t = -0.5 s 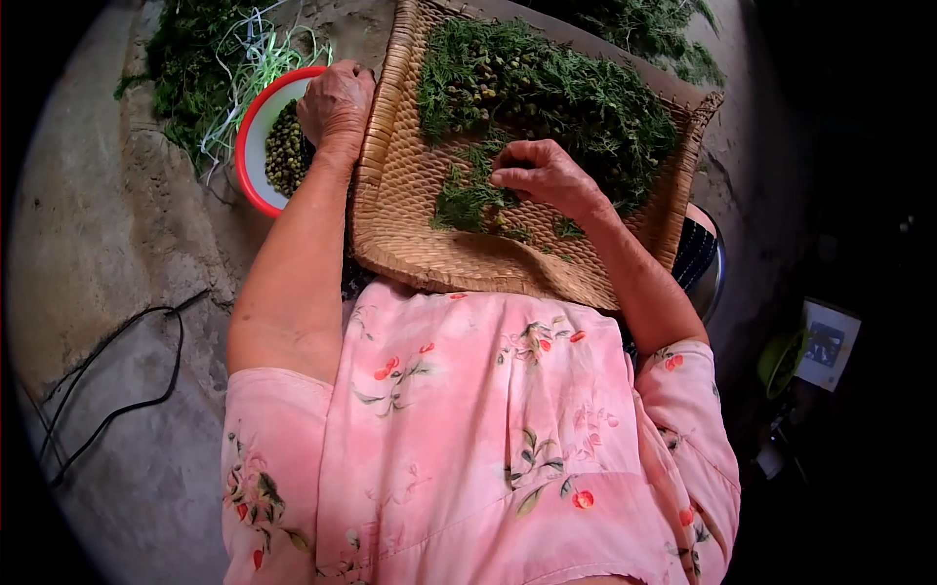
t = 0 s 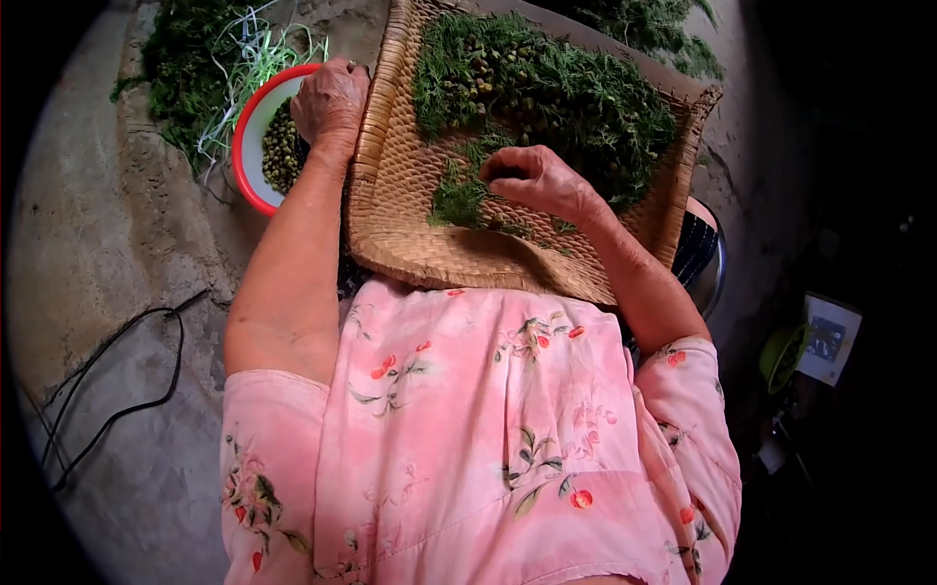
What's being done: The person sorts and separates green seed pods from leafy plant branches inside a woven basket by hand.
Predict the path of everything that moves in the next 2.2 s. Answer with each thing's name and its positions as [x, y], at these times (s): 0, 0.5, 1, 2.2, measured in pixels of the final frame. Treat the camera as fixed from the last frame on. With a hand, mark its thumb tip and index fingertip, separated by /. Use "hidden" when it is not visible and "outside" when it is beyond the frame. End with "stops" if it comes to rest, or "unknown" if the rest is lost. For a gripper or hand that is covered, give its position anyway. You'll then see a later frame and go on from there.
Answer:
right hand: [498, 183]/[494, 179] [498, 214]/[494, 204] [497, 208]/[495, 200] [496, 192]/[490, 187]

